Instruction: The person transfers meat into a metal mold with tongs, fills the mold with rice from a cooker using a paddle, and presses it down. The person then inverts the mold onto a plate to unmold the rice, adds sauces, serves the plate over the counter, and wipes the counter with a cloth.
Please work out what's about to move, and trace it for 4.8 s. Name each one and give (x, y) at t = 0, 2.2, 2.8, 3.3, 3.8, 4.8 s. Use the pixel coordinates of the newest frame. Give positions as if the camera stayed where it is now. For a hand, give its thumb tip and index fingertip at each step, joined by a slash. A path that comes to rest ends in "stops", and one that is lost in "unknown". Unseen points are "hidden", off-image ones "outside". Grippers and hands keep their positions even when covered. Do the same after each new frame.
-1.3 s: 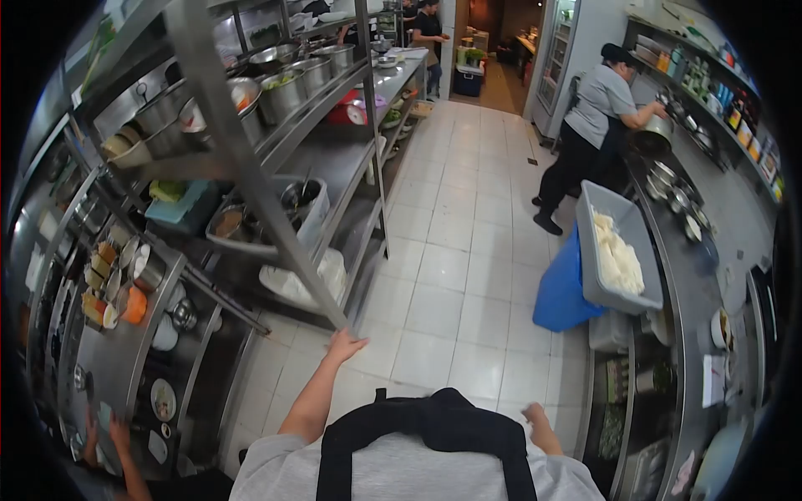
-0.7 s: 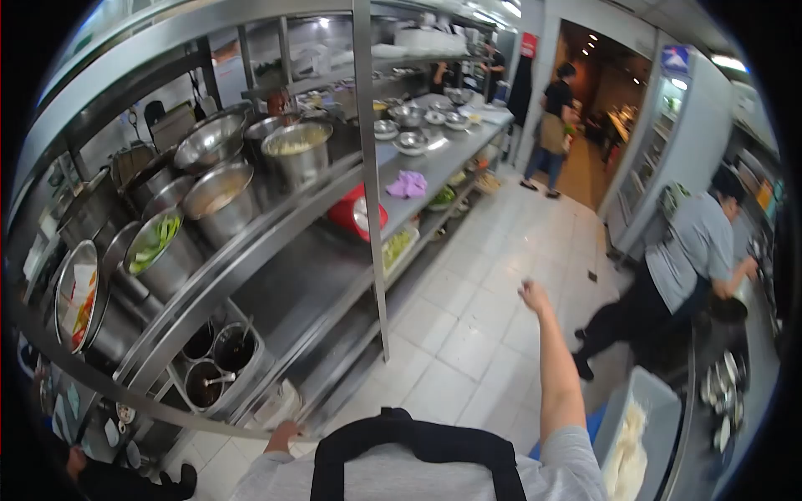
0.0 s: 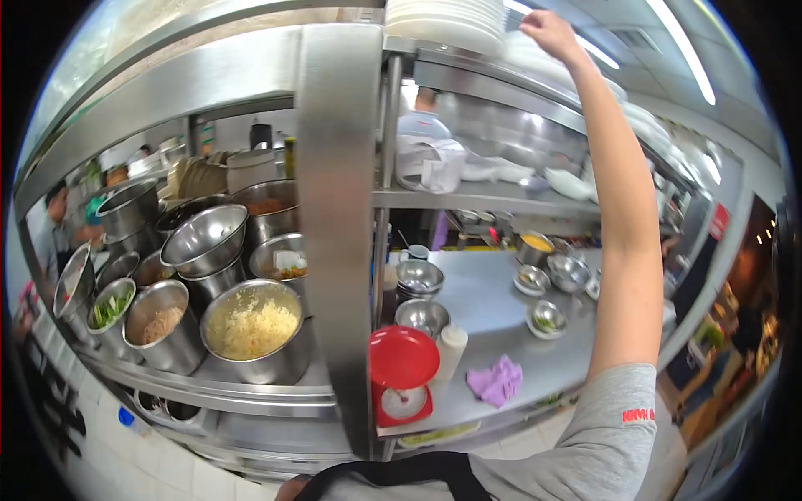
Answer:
left hand: (316, 483)/(307, 483) outside outside unknown
right hand: (519, 23)/(523, 18) outside unknown

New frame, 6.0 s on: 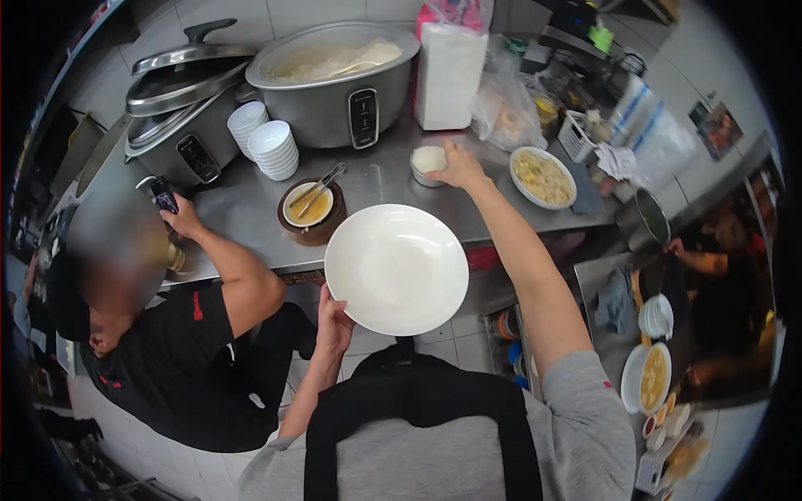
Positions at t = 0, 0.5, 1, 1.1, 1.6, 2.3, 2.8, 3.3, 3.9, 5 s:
large white plate: (396, 269) (414, 222) (439, 194) stops
round metal mold cup: (429, 165) (441, 159) (465, 132) (445, 141) (442, 176) (440, 171) (439, 170) (443, 179) (446, 184) (404, 143)
molded rice with meat and vegetables: (429, 159) (435, 153) (465, 129) (447, 137) hidden hidden hidden hidden hidden (439, 190)
left hand: (344, 299)/(340, 271) (368, 241)/(362, 223) (399, 187)/(386, 177) (408, 158)/(405, 152) (447, 183)/(438, 146) (444, 198)/(432, 152) (445, 199)/(432, 153) (445, 200)/(432, 157) (444, 198)/(441, 182) (400, 144)/(399, 146)
right hand: (427, 176)/(445, 137) (433, 166)/(431, 123) (473, 142)/(459, 97) (459, 146)/(442, 99) (463, 162)/(455, 142) (455, 192)/(438, 159) (455, 192)/(437, 158) (440, 184)/(443, 166) (444, 185)/(441, 165) (456, 164)/(458, 159)

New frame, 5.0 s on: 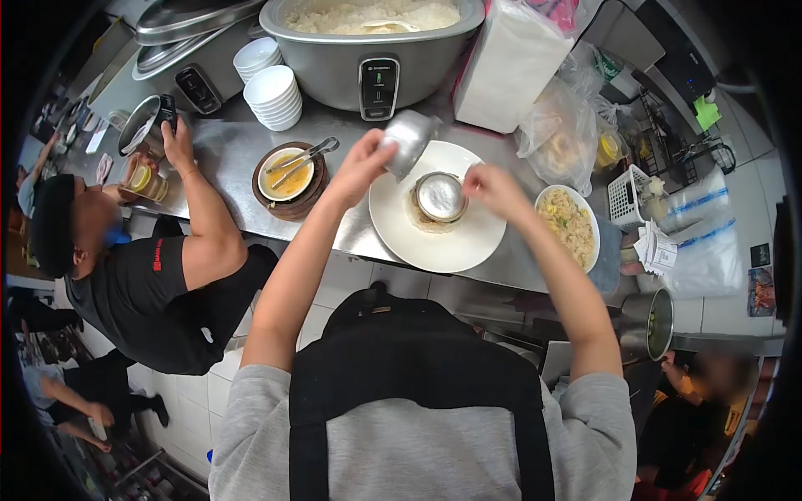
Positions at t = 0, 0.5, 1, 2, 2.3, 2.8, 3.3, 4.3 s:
round metal mold cup: (407, 142) (380, 160) (392, 165) (245, 133) (237, 144) (247, 147) stops
flat metal mold disc: (440, 197) (435, 192) (466, 170) hidden hidden hidden hidden hidden
blue-grey wiping cloth: (577, 393) (577, 393) (577, 393) (577, 393) (577, 393) (577, 393) (568, 363) (551, 352)
left hand: (395, 147)/(396, 146) (374, 171)/(360, 153) (388, 167)/(365, 151) (219, 120)/(216, 123) (190, 127)/(176, 126) (237, 113)/(238, 114) (572, 321)/(573, 338) (541, 382)/(555, 359)
right hand: (464, 186)/(470, 180) (449, 206)/(454, 199) (484, 162)/(488, 167) (452, 151)/(454, 143) (500, 189)/(504, 181) (616, 282)/(623, 283) (571, 376)/(584, 371) (591, 342)/(585, 332)

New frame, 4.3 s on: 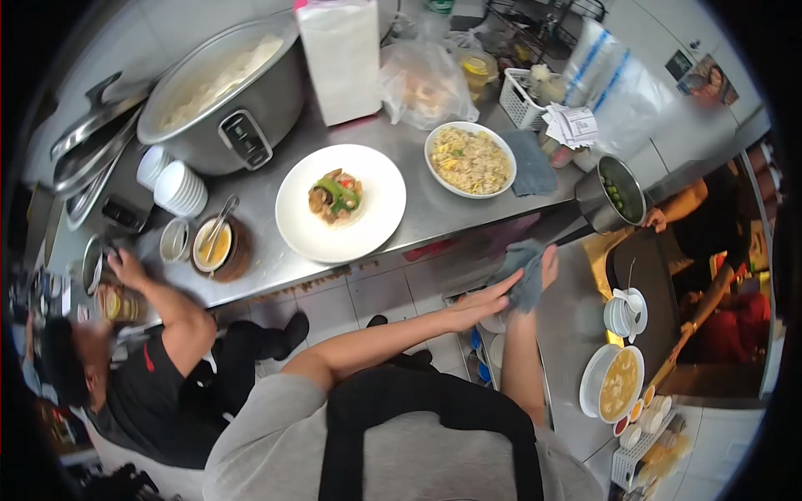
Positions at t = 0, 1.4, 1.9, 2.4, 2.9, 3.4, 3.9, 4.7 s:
large white plate: (341, 203) (509, 349) outside outside outside outside outside outside
molded rice with meat and vegetables: (336, 198) (510, 332) outside outside outside outside outside outside
blue-grey wiping cloth: (521, 273) (553, 194) (553, 194) hidden hidden hidden hidden hidden
left hand: (505, 302)/(516, 275) (437, 386)/(454, 353) outside/(587, 489) outside outside outside outside outside
right hand: (552, 242)/(544, 236) outside outside outside outside outside outside outside

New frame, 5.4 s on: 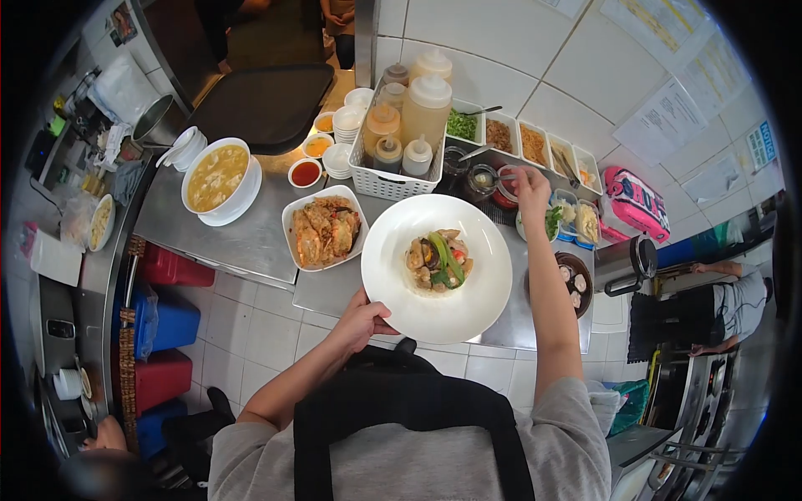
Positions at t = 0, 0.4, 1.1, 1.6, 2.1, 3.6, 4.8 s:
large white plate: (436, 268) (436, 270) (442, 266) (445, 273) (419, 292) (446, 296) (451, 296)
molded rice with meat and vegetables: (437, 262) (438, 264) (444, 258) (446, 266) (422, 285) (450, 289) (453, 290)
metal condiment spoon: (510, 178) (509, 171) (515, 193) (492, 222) hidden hidden hidden
small white-capped squeeze bottle of brown sauce: (417, 158) (417, 158) (417, 158) (417, 158) (417, 158) (516, 301) (590, 296)
left hand: (386, 306)/(389, 283) (387, 307)/(388, 283) (393, 302)/(395, 278) (396, 312)/(395, 286) (371, 335)/(372, 304) (390, 324)/(399, 298) (392, 325)/(399, 298)
right hand: (518, 167)/(513, 167) (515, 154)/(508, 158) (543, 186)/(535, 187) (532, 210)/(521, 213) (451, 160)/(471, 140) (506, 320)/(518, 294) (582, 307)/(597, 292)

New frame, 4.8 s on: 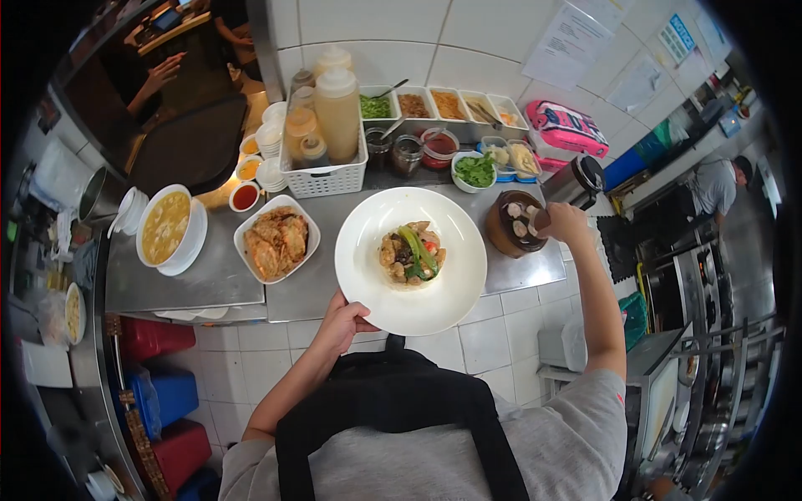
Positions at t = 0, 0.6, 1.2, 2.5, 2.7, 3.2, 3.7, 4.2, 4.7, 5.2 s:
large white plate: (411, 261) (386, 283) (381, 285) (393, 273) (394, 273) (391, 276) (300, 260) (144, 168) (146, 116) (174, 130)
molded rice with meat and vegetables: (411, 254) (388, 278) (382, 280) (391, 267) (393, 268) (392, 270) (293, 250) (140, 161) (145, 111) (173, 126)
small white-capped squeeze bottle of brown sauce: (546, 220) (350, 130) (343, 139) (343, 139) (343, 139) (343, 139) (343, 139) (343, 139) (343, 139) hidden
small squeeze bottle of dark sauce: (313, 153) (313, 153) (314, 148) (424, 263) (446, 259) (471, 264) (336, 110) (316, 147) stops
left hand: (365, 306)/(364, 280) (346, 329)/(344, 301) (346, 328)/(342, 296) (363, 321)/(354, 291) (363, 321)/(354, 292) (359, 324)/(351, 298) (265, 333)/(260, 301) (116, 220)/(128, 205) (121, 149)/(130, 141) (149, 156)/(159, 150)
right hand: (543, 233)/(553, 215) (350, 121)/(364, 96) (302, 161)/(323, 141) (413, 286)/(431, 252) (434, 284)/(451, 251) (455, 254)/(448, 223) (324, 101)/(341, 72) (300, 158)/(315, 124) (201, 108)/(208, 96) (199, 129)/(211, 117)

